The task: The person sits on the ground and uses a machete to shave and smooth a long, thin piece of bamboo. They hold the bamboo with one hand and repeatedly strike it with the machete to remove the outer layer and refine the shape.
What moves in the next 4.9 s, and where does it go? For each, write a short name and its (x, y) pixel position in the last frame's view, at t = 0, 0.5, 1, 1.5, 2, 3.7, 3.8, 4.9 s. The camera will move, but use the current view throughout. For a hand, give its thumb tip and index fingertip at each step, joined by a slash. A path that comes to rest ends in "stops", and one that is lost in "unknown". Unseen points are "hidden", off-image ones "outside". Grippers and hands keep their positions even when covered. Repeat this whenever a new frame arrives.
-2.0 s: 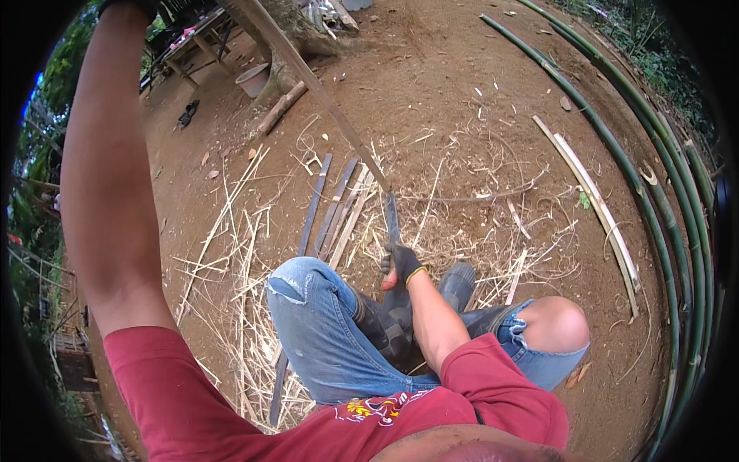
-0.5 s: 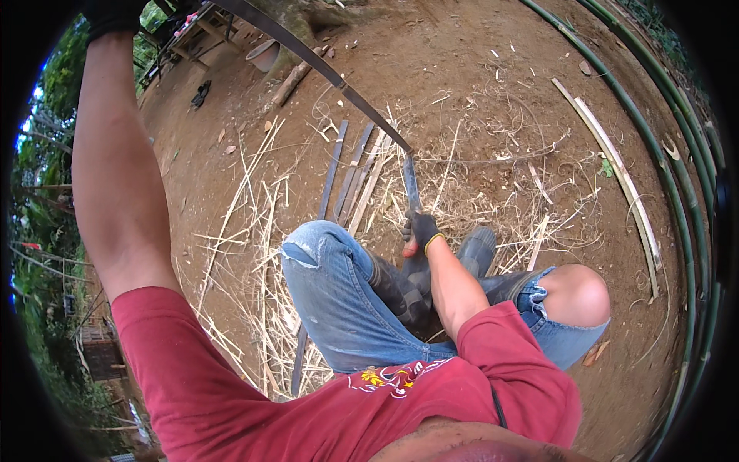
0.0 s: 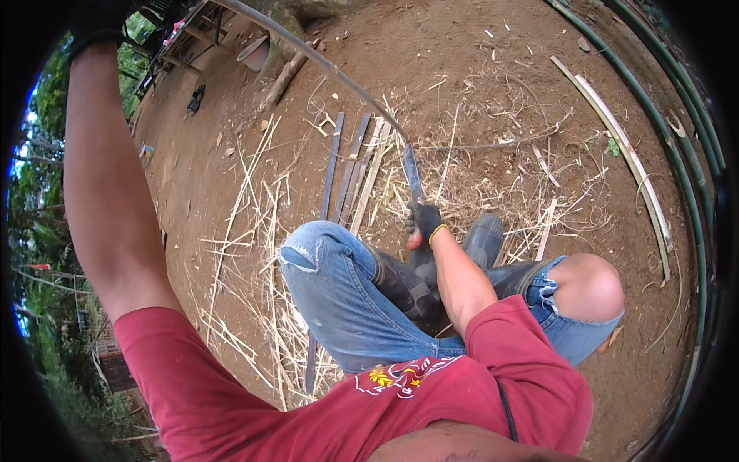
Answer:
long thin bamboo strip: hidden hidden (338, 76) (220, 55) (335, 53) (360, 151) (369, 151) (377, 139)
machete with reddish-brown handle: (415, 185) (413, 184) (413, 190) (439, 157) outside (447, 79) (426, 91) (410, 129)
right hand: (411, 203)/(411, 209) (411, 201)/(411, 208) (410, 205)/(411, 213) (420, 164)/(417, 169) outside (459, 120)/(462, 118) (448, 132)/(452, 130) (449, 144)/(441, 134)

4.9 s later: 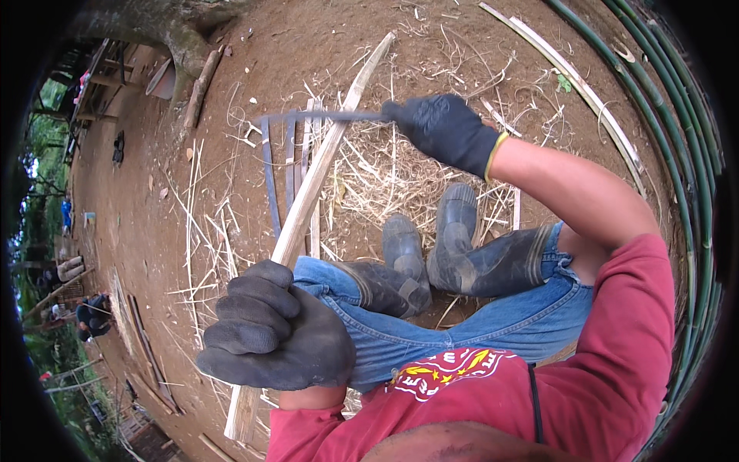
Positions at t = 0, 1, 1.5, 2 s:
long thin bamboo strip: (327, 152) (320, 133) (316, 124) (251, 173)
machete with reddish-brown handle: (352, 117) (357, 103) (367, 79) (298, 136)
left hand: (201, 365)/(263, 343) (177, 333)/(235, 343) (171, 314)/(221, 338) (124, 385)/(135, 402)
right hand: (403, 123)/(390, 113) (404, 102)/(392, 94) (405, 88)/(394, 85) (340, 150)/(327, 130)

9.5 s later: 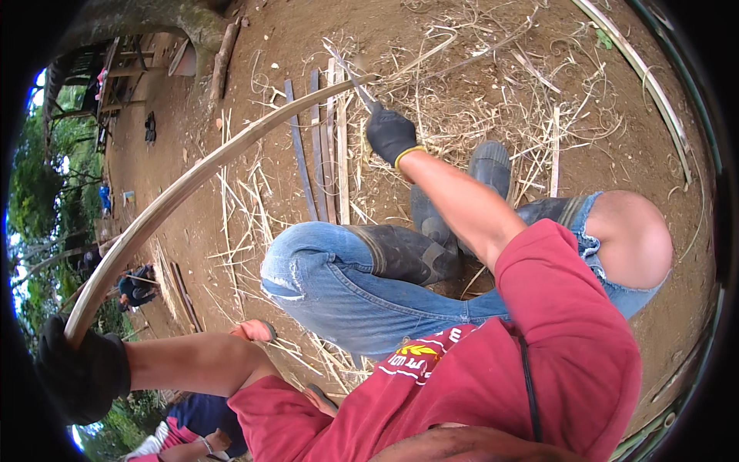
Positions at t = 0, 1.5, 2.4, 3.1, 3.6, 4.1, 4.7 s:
long thin bamboo strip: (219, 158) (204, 221) (220, 252) (225, 230) (233, 210) (232, 221) (237, 216)
machete with reddish-brown handle: (361, 92) (219, 196) (209, 260) (244, 205) (229, 213) (232, 199) (326, 134)
right hand: (374, 118)/(376, 112) (286, 206)/(275, 184) (293, 255)/(288, 236) (313, 218)/(306, 199) (304, 209)/(302, 194) (304, 214)/(299, 194) (357, 161)/(357, 156)

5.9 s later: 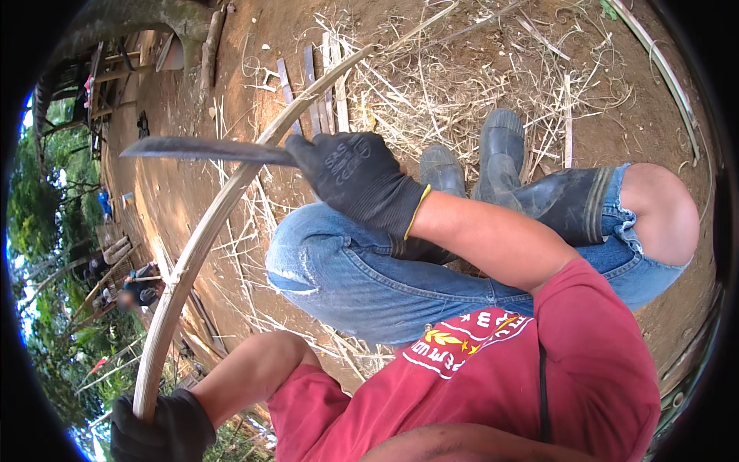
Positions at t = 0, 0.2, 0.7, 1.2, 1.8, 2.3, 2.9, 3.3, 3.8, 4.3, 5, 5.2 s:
long thin bamboo strip: (240, 181) (235, 174) (244, 184) (237, 195) (236, 183) (242, 196) (247, 179) (251, 178) (246, 174) (251, 157) (252, 138) (257, 129)
machete with reddish-brown handle: (248, 152) (275, 128) (320, 102) (230, 183) (264, 134) (328, 99) (289, 119) (314, 102) (259, 130) (336, 82) (300, 101) (349, 69)
right hand: (316, 153)/(311, 137) (328, 145)/(326, 132) (346, 131)/(348, 123) (304, 179)/(301, 162) (319, 156)/(319, 144) (361, 129)/(364, 125) (330, 138)/(332, 129) (346, 126)/(349, 121) (328, 138)/(329, 130) (363, 105)/(361, 103) (354, 102)/(354, 106) (373, 83)/(372, 89)

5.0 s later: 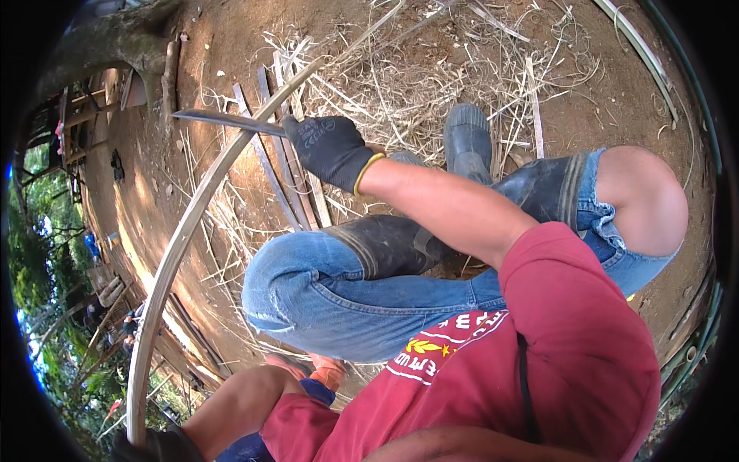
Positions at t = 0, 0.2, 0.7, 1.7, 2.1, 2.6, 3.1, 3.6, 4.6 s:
long thin bamboo strip: (211, 179) (215, 168) (210, 169) (214, 174) (209, 211) (212, 226) (188, 236) (205, 216) (193, 243)
machete with reddish-brown handle: (256, 126) (301, 85) (335, 72) (324, 87) (352, 101) (359, 102) (317, 66) (316, 91) (237, 155)
right hand: (310, 119)/(311, 122) (327, 95)/(327, 101) (351, 90)/(353, 88) (329, 101)/(332, 102) (344, 114)/(345, 121) (354, 118)/(355, 121) (305, 67)/(305, 81) (311, 80)/(314, 108) (246, 162)/(276, 181)

